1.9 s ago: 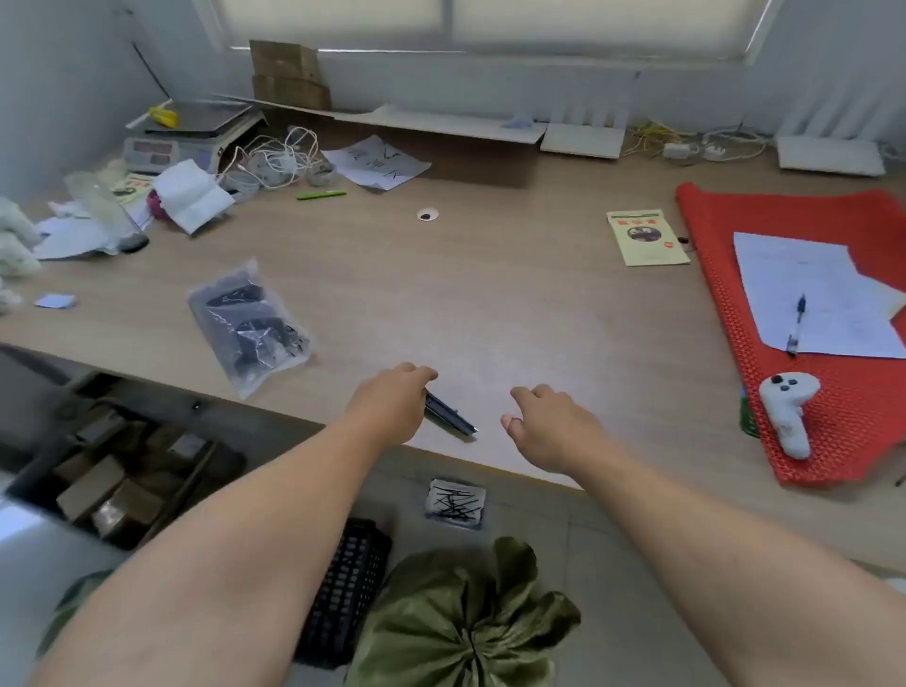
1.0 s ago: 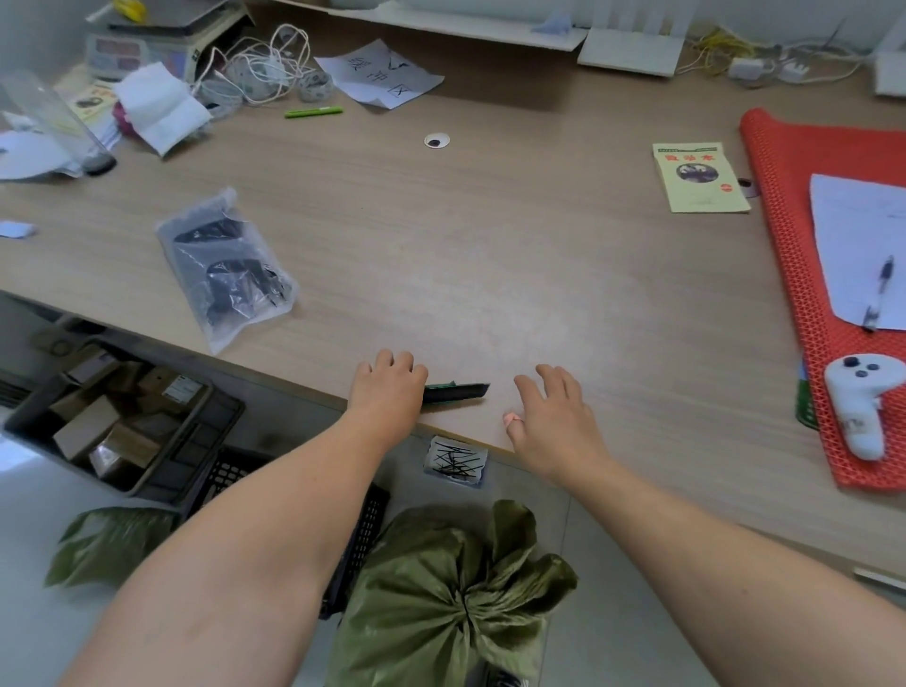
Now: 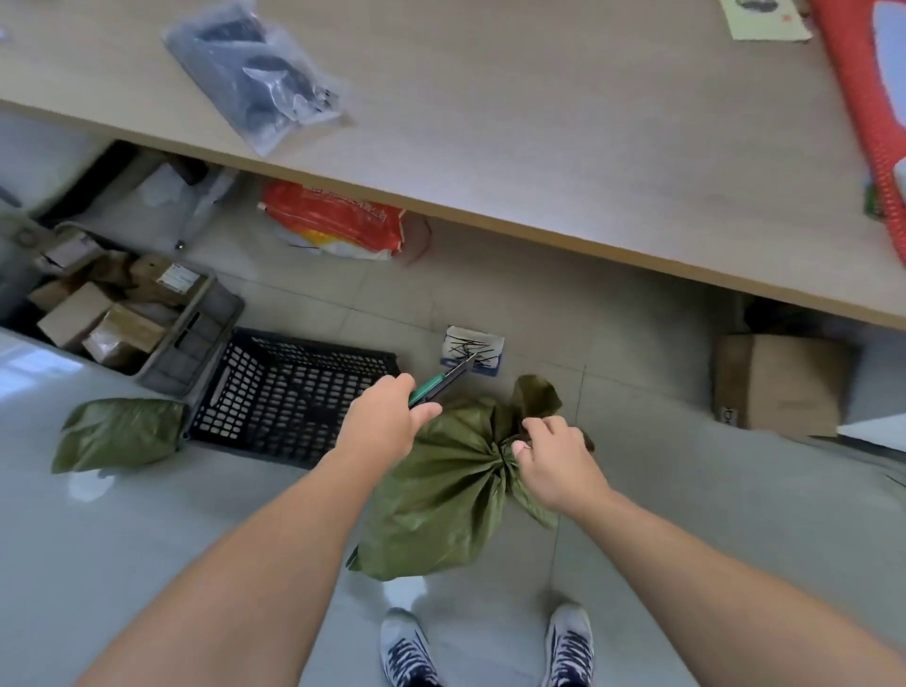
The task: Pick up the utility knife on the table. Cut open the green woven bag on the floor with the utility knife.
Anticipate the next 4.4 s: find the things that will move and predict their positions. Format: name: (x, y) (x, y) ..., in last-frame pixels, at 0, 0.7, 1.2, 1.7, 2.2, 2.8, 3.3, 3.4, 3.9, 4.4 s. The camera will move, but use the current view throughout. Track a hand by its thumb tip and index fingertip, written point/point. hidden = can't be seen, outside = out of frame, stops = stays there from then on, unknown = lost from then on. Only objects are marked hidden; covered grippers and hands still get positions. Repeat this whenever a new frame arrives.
black and green utility knife: (437, 382) (471, 455) (471, 462) (480, 472) (481, 473) (481, 468) (478, 476) stops
left hand: (437, 400)/(408, 401) (467, 464)/(461, 450) (463, 468)/(460, 453) (473, 475)/(472, 463) (474, 474)/(475, 463) (473, 472)/(468, 481) (471, 477)/(457, 489) (469, 478)/(455, 490) (475, 486)/(469, 490) (475, 482)/(455, 490)
right hand: (519, 439)/(525, 429) (508, 469)/(513, 444) (515, 464)/(518, 433) (526, 470)/(511, 437) (517, 461)/(514, 448) (513, 460)/(506, 449) (511, 462)/(503, 450) stops

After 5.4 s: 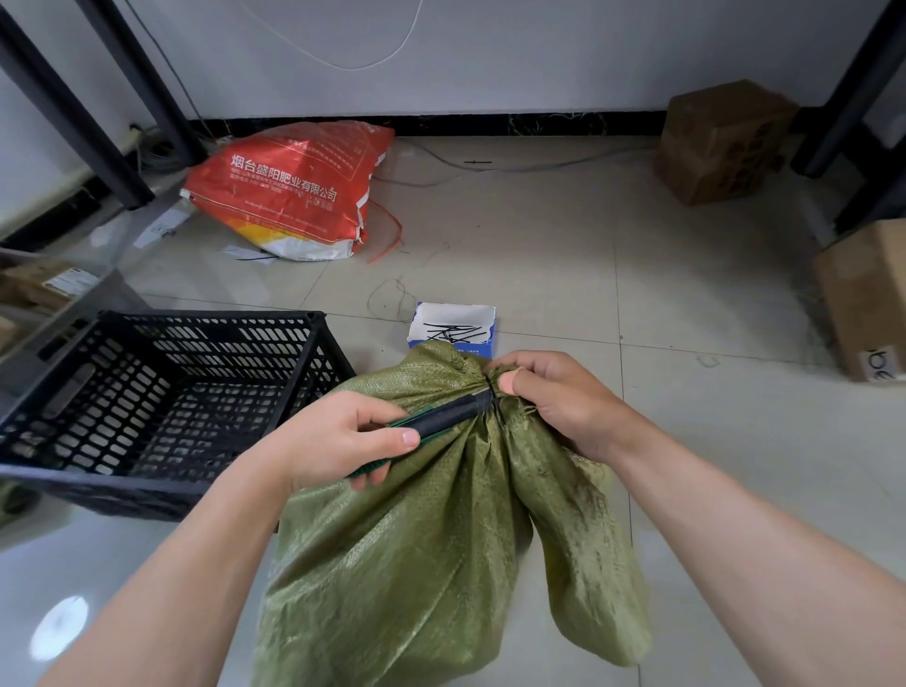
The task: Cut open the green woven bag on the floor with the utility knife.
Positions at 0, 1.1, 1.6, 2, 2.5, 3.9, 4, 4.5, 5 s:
black and green utility knife: (429, 421) (431, 400) (440, 395) (457, 392) (477, 381) (449, 333) (447, 339) (464, 381) (414, 369)
large green woven bag: (432, 524) (430, 519) (440, 512) (450, 517) (458, 522) (452, 496) (450, 494) (454, 502) (420, 493)
black zip tie: (494, 394) (494, 394) (494, 394) hidden hidden hidden hidden (455, 350) (409, 319)
left hand: (414, 433)/(384, 459) (417, 411)/(396, 440) (452, 407)/(410, 405) (460, 403)/(430, 398) (470, 392)/(451, 391) (461, 365)/(455, 356) (446, 373)/(452, 343) (508, 418)/(453, 331) (445, 399)/(441, 381)
right hand: (494, 385)/(477, 382) (475, 391)/(460, 370) (485, 362)/(472, 375) (489, 361)/(477, 384) (515, 350)/(512, 377) (479, 365)/(487, 323) (478, 366)/(479, 320) (496, 359)/(503, 365) (478, 326)/(469, 337)

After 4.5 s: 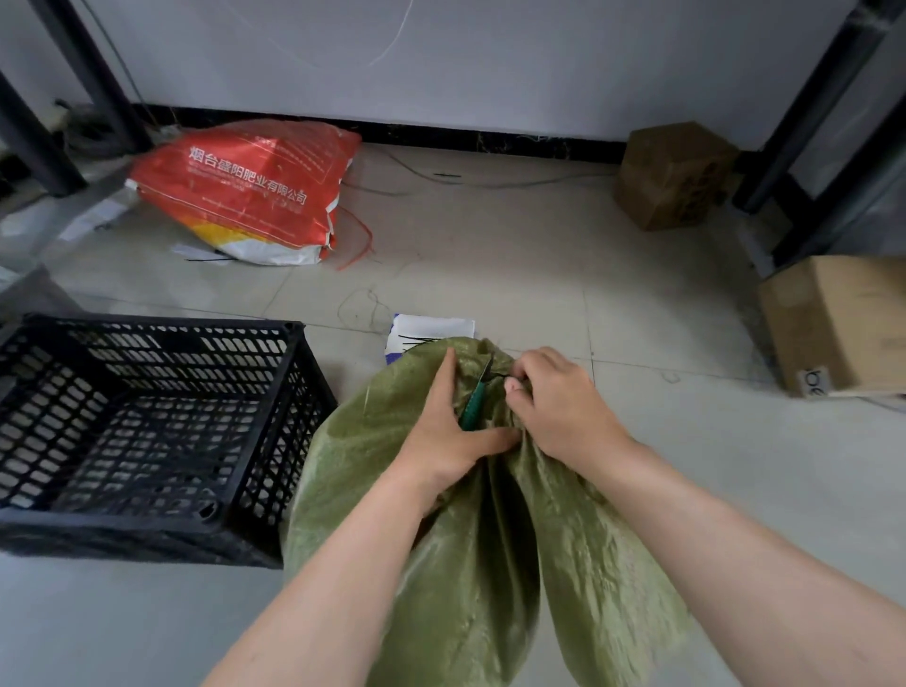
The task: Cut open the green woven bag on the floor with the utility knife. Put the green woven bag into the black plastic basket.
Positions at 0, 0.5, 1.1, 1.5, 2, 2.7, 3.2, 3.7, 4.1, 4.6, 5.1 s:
black and green utility knife: (474, 402) (408, 384) (414, 334) (385, 344) (379, 341) (384, 347) (350, 311) (335, 334) (379, 371) (342, 427) (350, 447)
large green woven bag: (474, 531) (435, 524) (457, 451) (449, 409) (432, 395) (440, 433) (416, 475) (469, 458) (498, 433) (513, 437) (505, 432)
black zip tie: (501, 377) (452, 347) (469, 290) (454, 293) (432, 311) hidden hidden hidden hidden hidden hidden
left hand: (524, 441)/(459, 350) (453, 420)/(447, 402) (449, 372)/(434, 359) (417, 391)/(416, 377) (411, 383)/(409, 384) (401, 360)/(414, 349) (368, 332)/(376, 314) (340, 380)/(355, 323) (392, 411)/(403, 364) (354, 451)/(341, 445) (352, 470)/(342, 464)
right hand: (508, 380)/(514, 386) (486, 345)/(477, 356) (477, 302)/(469, 309) (460, 302)/(453, 306) (438, 322)/(433, 328) (410, 307)/(414, 312) (407, 369)/(406, 330) (509, 351)/(504, 349) (517, 300)/(505, 290) (486, 340)/(481, 319) (475, 342)/(472, 322)

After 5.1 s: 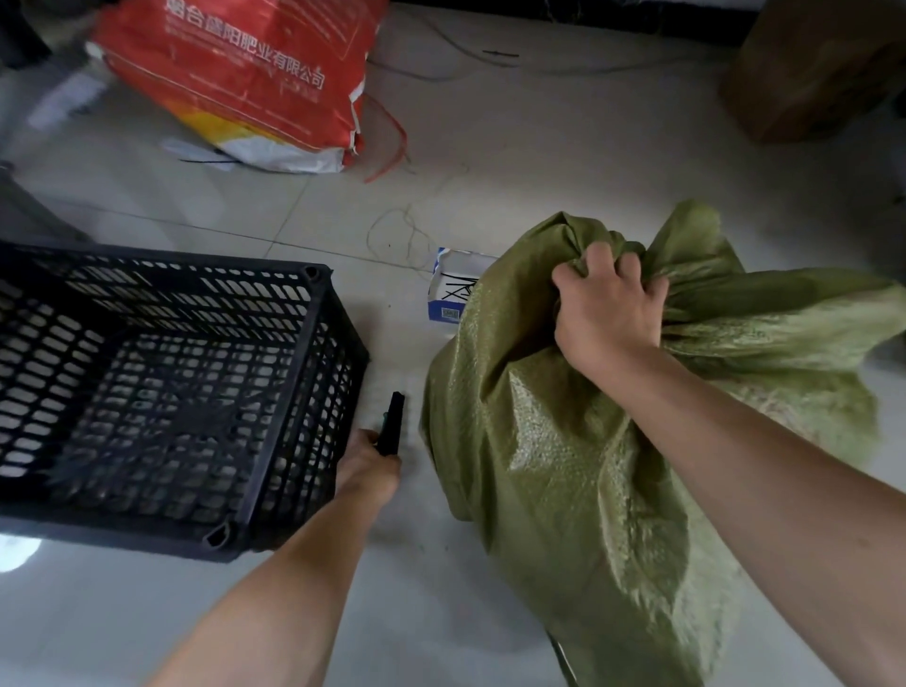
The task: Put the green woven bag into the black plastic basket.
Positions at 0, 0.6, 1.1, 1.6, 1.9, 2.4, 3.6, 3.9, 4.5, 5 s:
black and green utility knife: (391, 429) (402, 456) (370, 474) stops
large green woven bag: (602, 439) (598, 436) (602, 440) (651, 405) (761, 285) hidden outside outside outside outside
left hand: (392, 451)/(380, 440) (397, 479)/(376, 450) (475, 421)/(431, 418) (448, 402)/(449, 391) (341, 315)/(365, 311) unknown
right hand: (567, 312)/(564, 282) (568, 304)/(568, 245) (604, 277)/(596, 239) (732, 166)/(701, 111) outside unknown

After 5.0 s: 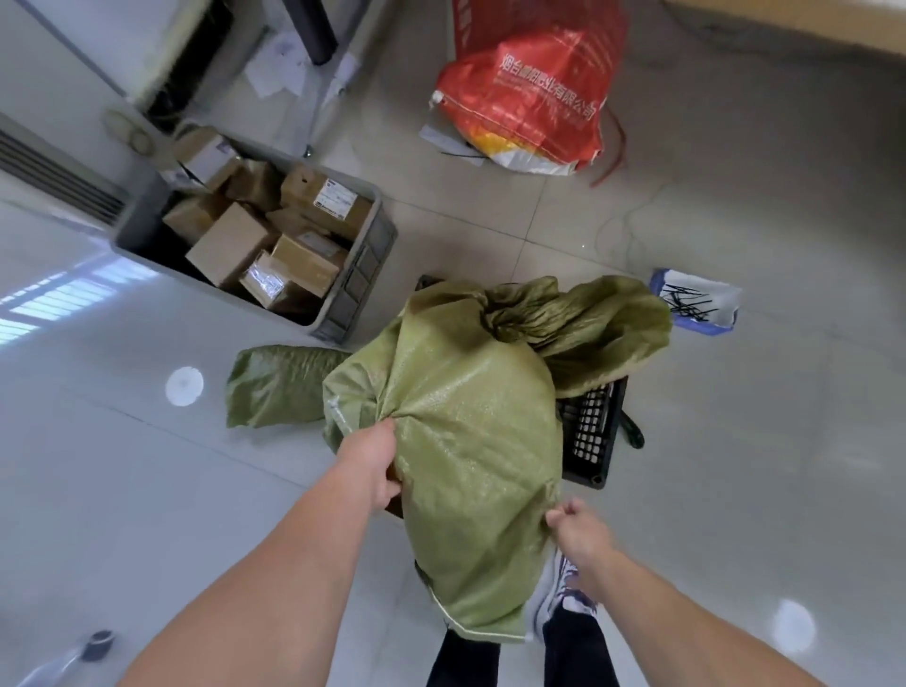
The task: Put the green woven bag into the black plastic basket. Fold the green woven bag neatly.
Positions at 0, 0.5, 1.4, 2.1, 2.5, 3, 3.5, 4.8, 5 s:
large green woven bag: (474, 425) (470, 427) (531, 513) outside outside (641, 476) (624, 427) hidden hidden
left hand: (398, 416)/(404, 427) (404, 414)/(395, 445) (392, 517)/(397, 513) outside (238, 520)/(296, 485) (339, 197)/(349, 256) (215, 13)/(239, 60) unknown
right hand: (555, 515)/(557, 521) (518, 539)/(522, 542) (662, 540)/(646, 538) outside/(660, 679) outside outside outside unknown

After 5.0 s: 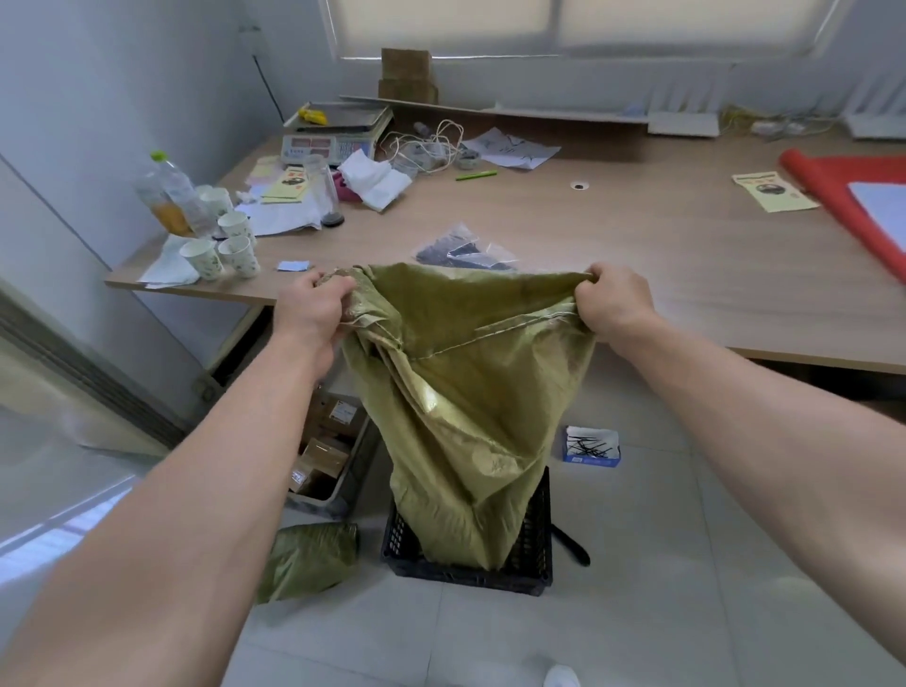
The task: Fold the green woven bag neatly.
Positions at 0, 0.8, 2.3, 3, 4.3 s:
large green woven bag: (464, 404) (468, 404) (439, 355) (439, 296) (502, 229)
left hand: (354, 287)/(350, 284) (335, 266)/(336, 254) (281, 244)/(241, 160) (352, 118)/(375, 112) (493, 25)/(498, 22)
right hand: (594, 291)/(577, 295) (643, 261)/(620, 265) (715, 166)/(706, 165) (618, 41)/(609, 18) (567, 40)/(553, 25)

